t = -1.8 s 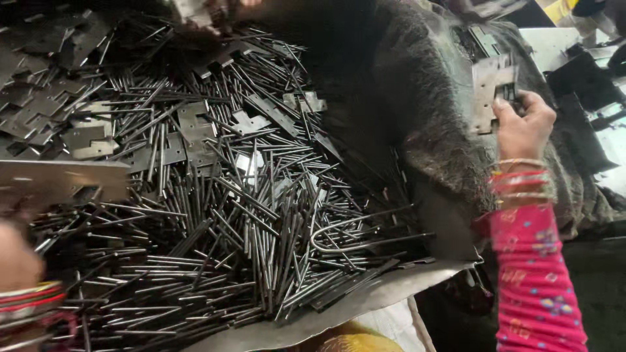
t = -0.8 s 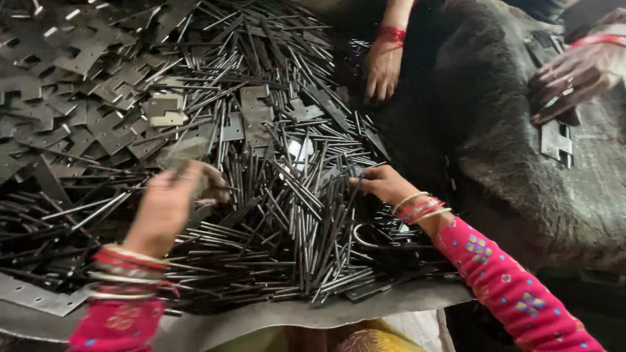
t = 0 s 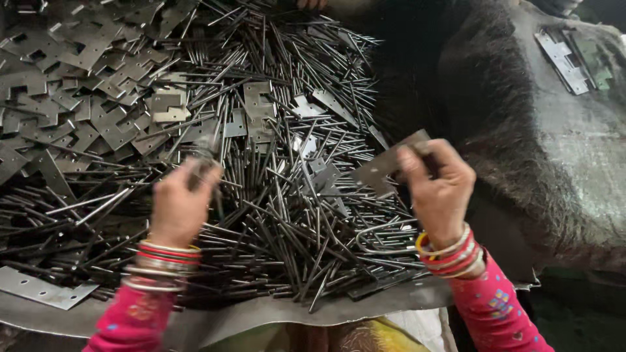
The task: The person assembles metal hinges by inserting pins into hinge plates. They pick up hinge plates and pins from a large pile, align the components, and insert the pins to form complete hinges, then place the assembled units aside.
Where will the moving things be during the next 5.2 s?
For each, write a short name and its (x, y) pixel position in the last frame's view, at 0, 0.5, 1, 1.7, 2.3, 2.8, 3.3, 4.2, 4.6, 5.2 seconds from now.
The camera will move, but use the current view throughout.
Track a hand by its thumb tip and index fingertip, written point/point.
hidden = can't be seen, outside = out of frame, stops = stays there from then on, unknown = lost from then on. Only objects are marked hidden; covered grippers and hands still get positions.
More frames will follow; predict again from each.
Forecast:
notched steel hinge plate: (203, 161) (240, 200) (283, 210) (336, 171) (565, 113) (565, 113) (565, 113) (565, 113) hidden hidden
notched steel hinge plate: (391, 163) (268, 204) (294, 199) (358, 158) (579, 113) (579, 113) (579, 113) (579, 113) hidden hidden
notched steel hinge plate: hidden hidden hidden hidden hidden (105, 149) (215, 173) (254, 229) (225, 242) (283, 206)
notched steel hinge plate: hidden hidden hidden hidden hidden (336, 176) (298, 171) (311, 239) (270, 227) (294, 193)
left hand: (214, 167)/(215, 165) (225, 169)/(260, 172) (278, 175)/(302, 190) (119, 129)/(106, 140) unknown
right hand: (399, 152)/(405, 150) (297, 226)/(304, 202) (307, 219)/(302, 202) (352, 185)/(350, 169) (556, 129)/(585, 118) (330, 170)/(337, 162) (367, 169)/(368, 159) (324, 194)/(327, 171) (301, 225)/(297, 214) (317, 213)/(310, 203)

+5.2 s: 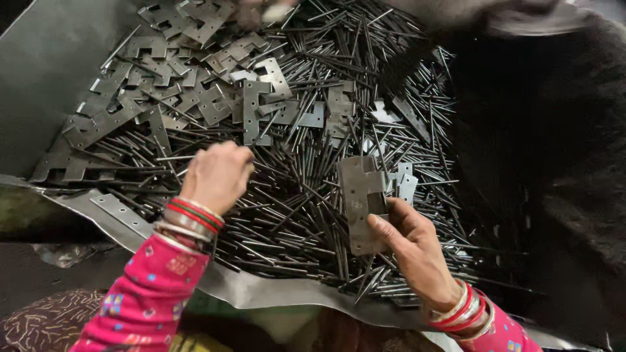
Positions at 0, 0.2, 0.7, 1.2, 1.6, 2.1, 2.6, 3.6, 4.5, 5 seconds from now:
notched steel hinge plate: (359, 205) (360, 207) (492, 159) outside outside outside outside hidden hidden hidden
notched steel hinge plate: (375, 196) (376, 195) (528, 151) outside outside outside outside hidden hidden hidden
notched steel hinge plate: hidden hidden (257, 88) (187, 145) (288, 172) (308, 206) (249, 166) (334, 221) (442, 173) outside
notched steel hinge plate: hidden hidden hidden hidden (406, 198) (437, 194) (437, 186) (351, 227) (468, 168) outside
notched steel hinge plate: hidden hidden hidden hidden hidden hidden hidden hidden (262, 106) (225, 132)
left hand: (251, 164)/(243, 158) (251, 120)/(233, 117) (259, 88)/(246, 85) (197, 103)/(203, 99) (305, 195)/(303, 196) (304, 218)/(303, 200) (278, 171)/(285, 162) (336, 187)/(361, 197) (251, 96)/(242, 92) (201, 144)/(204, 128)
right hand: (374, 220)/(367, 209) (369, 221)/(362, 210) (479, 193)/(484, 180) outside (409, 188)/(423, 181) (426, 197)/(436, 187) (429, 195)/(443, 186) (353, 242)/(348, 220) (467, 188)/(467, 172) outside

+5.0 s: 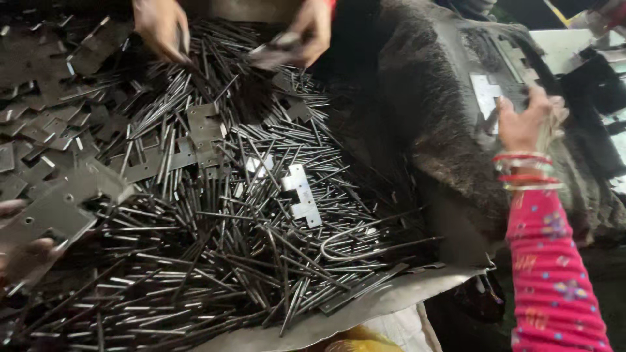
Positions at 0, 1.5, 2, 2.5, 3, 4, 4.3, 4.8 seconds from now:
notched steel hinge plate: (64, 210) (99, 218) (198, 258) (230, 227) (317, 179) (495, 111) stops
notched steel hinge plate: (303, 196) (288, 173) (218, 253) (252, 213) (333, 172) (506, 112) stops
notched steel hinge plate: hidden hidden hidden hidden hidden (282, 230) (271, 235) (327, 167)
left hand: (27, 239)/(30, 216) (143, 198)/(157, 200) (176, 214)/(223, 212) (220, 213)/(250, 199) (303, 242)/(289, 229) (272, 226)/(264, 219) (255, 233)/(247, 223) (253, 168)/(249, 160)
right hand: (509, 101)/(521, 93) (314, 179)/(313, 176) (236, 269)/(235, 250) (292, 224)/(278, 205) (341, 186)/(338, 176) (428, 136)/(440, 122) (296, 219)/(294, 194) (339, 171)/(326, 171)

